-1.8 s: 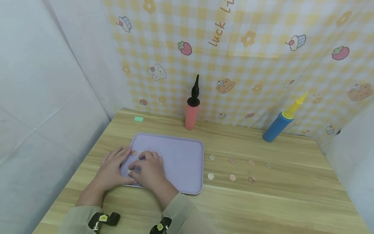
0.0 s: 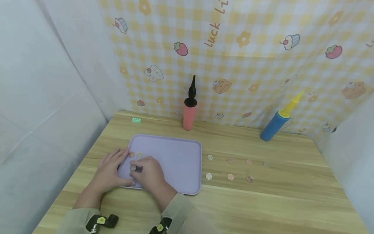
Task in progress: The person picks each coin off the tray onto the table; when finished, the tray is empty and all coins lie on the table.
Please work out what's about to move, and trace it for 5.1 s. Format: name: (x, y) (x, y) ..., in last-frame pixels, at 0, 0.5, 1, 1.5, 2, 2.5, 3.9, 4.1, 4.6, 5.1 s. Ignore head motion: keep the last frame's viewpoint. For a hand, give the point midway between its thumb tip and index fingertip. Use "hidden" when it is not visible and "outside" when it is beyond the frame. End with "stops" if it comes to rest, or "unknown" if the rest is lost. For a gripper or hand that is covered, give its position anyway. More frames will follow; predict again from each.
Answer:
silver coin: (133, 168) (135, 166) (148, 171) (163, 174) (184, 176) (205, 175) (269, 181) (269, 180) (269, 179) hidden
right hand: (126, 169) (128, 167) (141, 173) (156, 176) (178, 178) (199, 178) (265, 183) (265, 184) (265, 182) (265, 177)

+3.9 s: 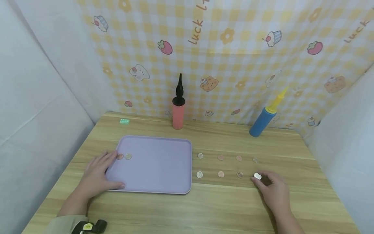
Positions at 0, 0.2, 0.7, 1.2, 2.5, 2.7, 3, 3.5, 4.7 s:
right hand: (255, 179) (254, 179) (254, 178) (254, 173) (175, 163) (166, 163) (144, 167) (127, 159) (123, 158)

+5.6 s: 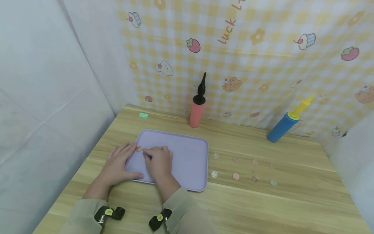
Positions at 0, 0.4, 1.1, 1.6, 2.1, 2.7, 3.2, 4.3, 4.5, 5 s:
silver coin: (145, 152) (145, 154) (151, 162) (170, 162) (191, 166) (226, 165) (254, 166) (296, 187) stops
right hand: (139, 153) (140, 154) (145, 164) (165, 163) (186, 168) (221, 167) (250, 168) (292, 188) stops

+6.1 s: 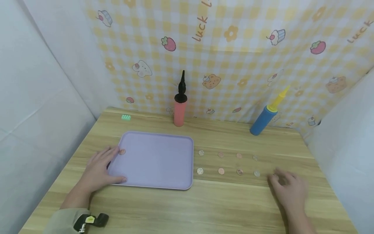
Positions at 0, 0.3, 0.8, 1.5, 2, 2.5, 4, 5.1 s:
right hand: (272, 174) (257, 167) (234, 158) (199, 155) (177, 155) (157, 158) (118, 156) (117, 153)

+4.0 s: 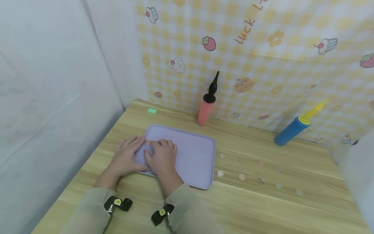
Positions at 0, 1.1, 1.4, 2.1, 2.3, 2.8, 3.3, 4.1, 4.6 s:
copper coin: (148, 142) (148, 145) (147, 144) (148, 144) (149, 143) (150, 143) (154, 144) (172, 149) (187, 153)
right hand: (144, 147) (143, 144) (143, 143) (141, 145) (142, 145) (144, 141) (148, 143) (166, 150) (182, 153)

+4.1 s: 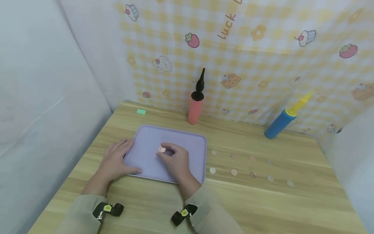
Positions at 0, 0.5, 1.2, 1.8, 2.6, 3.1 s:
copper coin: (162, 149) (177, 152) (209, 152) (249, 155) (288, 163) (297, 166)
right hand: (156, 150) (172, 153) (205, 152) (245, 155) (286, 162) (294, 166)

